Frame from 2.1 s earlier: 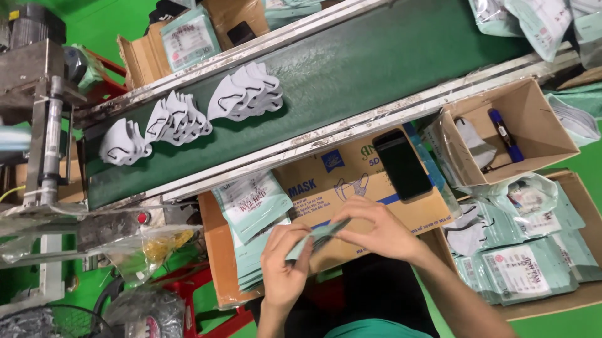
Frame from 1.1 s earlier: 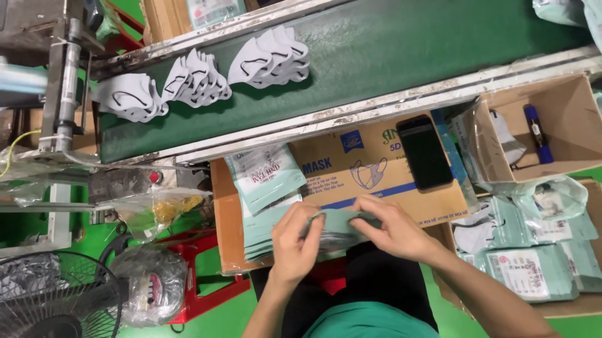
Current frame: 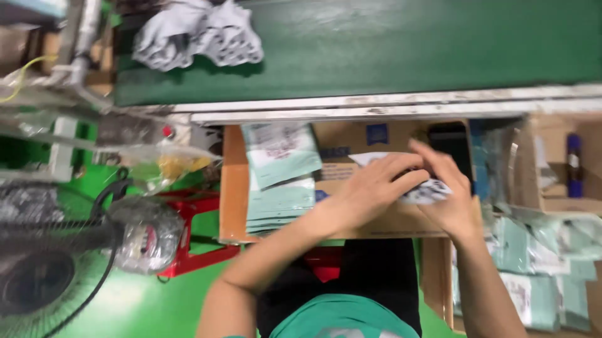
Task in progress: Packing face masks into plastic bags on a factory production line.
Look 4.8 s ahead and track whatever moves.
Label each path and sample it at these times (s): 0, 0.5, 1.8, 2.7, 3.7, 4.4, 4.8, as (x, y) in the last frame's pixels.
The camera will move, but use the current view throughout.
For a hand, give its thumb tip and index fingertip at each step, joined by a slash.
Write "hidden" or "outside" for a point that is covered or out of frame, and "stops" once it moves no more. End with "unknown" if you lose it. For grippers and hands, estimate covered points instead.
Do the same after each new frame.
stack of white face masks: (409, 180) (391, 197) (385, 193) (360, 185) (319, 196) (333, 196) (342, 182)
mint plastic mask bag: (280, 152) (280, 152) (280, 152) (277, 155) (282, 170) (322, 162) (339, 165)
left hand: (395, 190)/(416, 176) (386, 212)/(373, 162) (391, 215)/(366, 158) (289, 182)/(291, 174) (303, 190)/(302, 180) (333, 196)/(323, 179) (354, 210)/(352, 198)
right hand: (416, 191)/(427, 144) (384, 207)/(420, 160) (384, 204)/(425, 157) (382, 173)/(371, 166) (337, 185)/(333, 180) (353, 184)/(364, 168) (367, 191)/(368, 186)

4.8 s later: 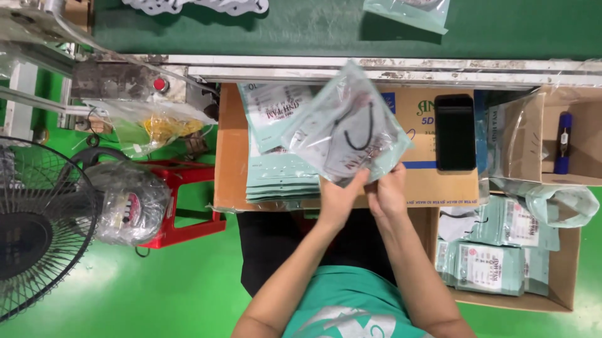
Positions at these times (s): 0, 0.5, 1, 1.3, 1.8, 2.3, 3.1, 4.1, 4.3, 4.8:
stack of white face masks: (357, 141) (370, 165) (385, 196) (383, 186) (528, 105) hidden hidden hidden hidden hidden
mint plastic mask bag: (348, 127) (373, 180) (393, 184) (390, 177) (548, 100) hidden hidden hidden hidden hidden
stack of white face masks: (235, 5) (235, 5) (235, 5) (235, 5) (235, 5) (379, 18) (447, 161) (428, 148) (408, 144) (389, 134)
mint plastic mask bag: (273, 111) (273, 111) (273, 111) (273, 111) (273, 111) (273, 111) (273, 111) (273, 111) (273, 111) (288, 113)
left hand: (363, 172)/(361, 161) (365, 178)/(362, 156) (355, 169)/(355, 164) (371, 172)/(371, 168) (375, 83)/(367, 33) (368, 50)/(382, 35) (404, 174)/(407, 157) (397, 173)/(376, 116) (388, 168)/(365, 117) (294, 136)/(294, 130)
right hand: (374, 155)/(374, 150) (386, 185)/(389, 173) (430, 158)/(432, 155) (405, 167)/(408, 168) (573, 136)/(549, 125) (452, 132)/(472, 105) (552, 141)/(563, 133) (398, 169)/(426, 119) (386, 173)/(419, 122) (404, 130)/(396, 132)

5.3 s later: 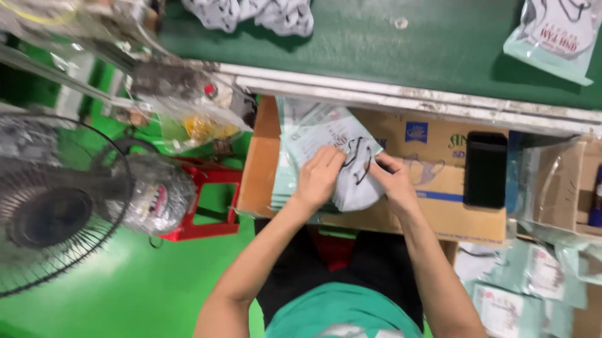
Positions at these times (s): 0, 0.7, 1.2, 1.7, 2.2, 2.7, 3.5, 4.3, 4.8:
stack of white face masks: (357, 178) (359, 169) (373, 170) (451, 195) (489, 191) outside hidden hidden hidden
mint plastic mask bag: (329, 143) (335, 146) (366, 171) (396, 192) (430, 197) (581, 163) hidden hidden hidden
stack of white face masks: (277, 14) (277, 14) (277, 14) (277, 14) (277, 14) (277, 14) (357, 38) (350, 47) (353, 48)
left hand: (335, 164)/(341, 155) (355, 178)/(344, 159) (387, 245)/(389, 231) (364, 184)/(368, 175) (420, 185)/(419, 187) (427, 126)/(428, 79) (374, 62)/(382, 14) (373, 65)/(381, 17) (374, 67)/(384, 17)
right hand: (368, 165)/(367, 161) (383, 174)/(391, 161) (394, 194)/(391, 187) (443, 190)/(449, 174) (455, 186)/(454, 184) (576, 159)/outside (595, 10)/outside outside outside

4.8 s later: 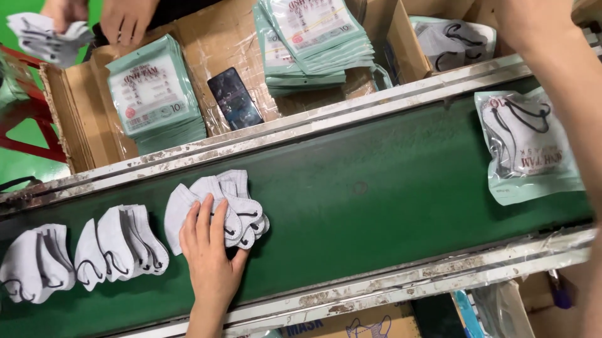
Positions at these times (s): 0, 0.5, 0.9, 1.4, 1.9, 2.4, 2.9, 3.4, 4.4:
stack of white face masks: (218, 212) (218, 213) (213, 216) (289, 209) (315, 209) outside outside outside outside
left hand: (246, 245)/(223, 203) (245, 244)/(224, 204) (243, 248)/(220, 206) (288, 261)/(288, 223) (327, 237)/(334, 209) outside outside outside outside
right hand: (476, 24)/(479, 18) (438, 53)/(436, 17) (440, 46)/(440, 30) (465, 35)/(464, 15) (449, 54)/(448, 38) outside/(368, 317) outside outside outside

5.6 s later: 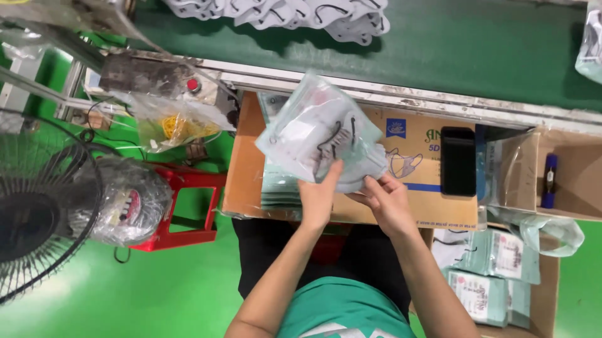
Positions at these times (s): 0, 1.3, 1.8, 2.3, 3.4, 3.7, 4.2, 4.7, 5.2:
stack of white face masks: (350, 155) (399, 207) (399, 187) (506, 119) hidden hidden hidden hidden hidden
mint plastic mask bag: (318, 130) (452, 180) (449, 166) (559, 99) hidden hidden hidden hidden hidden
stack of white face masks: (277, 11) (277, 11) (277, 11) (277, 11) (403, 168) (399, 165) (348, 151) (352, 166) (365, 166)
mint plastic mask bag: (273, 108) (273, 108) (273, 108) (273, 108) (273, 108) (273, 108) (289, 123) (329, 130) (341, 135)
left hand: (344, 167)/(334, 153) (359, 172)/(362, 165) (382, 173)/(379, 171) (385, 98)/(384, 54) (395, 193)/(384, 132) (387, 184)/(374, 138) (305, 150)/(305, 144) (339, 155)/(339, 150) (354, 166)/(345, 149)
right hand: (371, 176)/(363, 170) (437, 168)/(438, 163) (421, 171)/(422, 173) (549, 130)/(542, 120) (387, 192)/(426, 140) (396, 180)/(412, 149) (367, 147)/(361, 139) (353, 162)/(363, 155) (373, 158)/(395, 137)

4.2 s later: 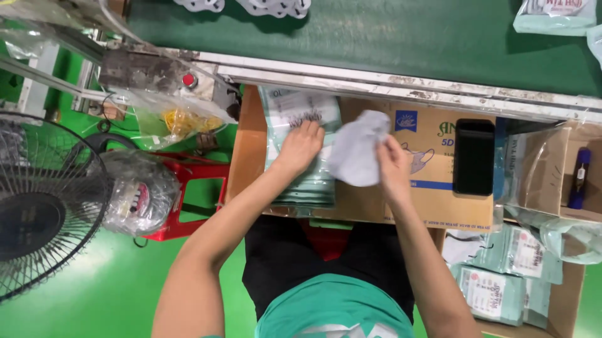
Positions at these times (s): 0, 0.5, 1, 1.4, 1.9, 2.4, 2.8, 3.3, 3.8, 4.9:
stack of white face masks: (359, 148) (363, 164) (381, 166) (377, 140) (404, 167) (443, 206) (436, 190) hidden hidden hidden
mint plastic mask bag: (301, 115) (341, 126) (353, 132) (363, 131) (399, 183) (419, 189) (416, 180) outside hidden hidden
stack of white face masks: (275, 7) (275, 7) (275, 7) (275, 7) (275, 7) (275, 7) (275, 7) (331, 2) (276, 26) (324, 23)
left hand: (315, 144)/(316, 137) (348, 154)/(349, 148) (364, 166)/(356, 147) (376, 181)/(372, 171) (386, 187)/(393, 173) (381, 169)/(384, 158) (403, 169)/(404, 166) (338, 35)/outside (294, 32)/(295, 6) (343, 34)/(348, 1)
right hand: (380, 146)/(374, 137) (363, 160)/(375, 154) (384, 158)/(410, 138) (388, 171)/(382, 162) (404, 193)/(413, 179) (452, 170)/(452, 169) (428, 172)/(430, 167) (553, 87)/(579, 33) outside outside

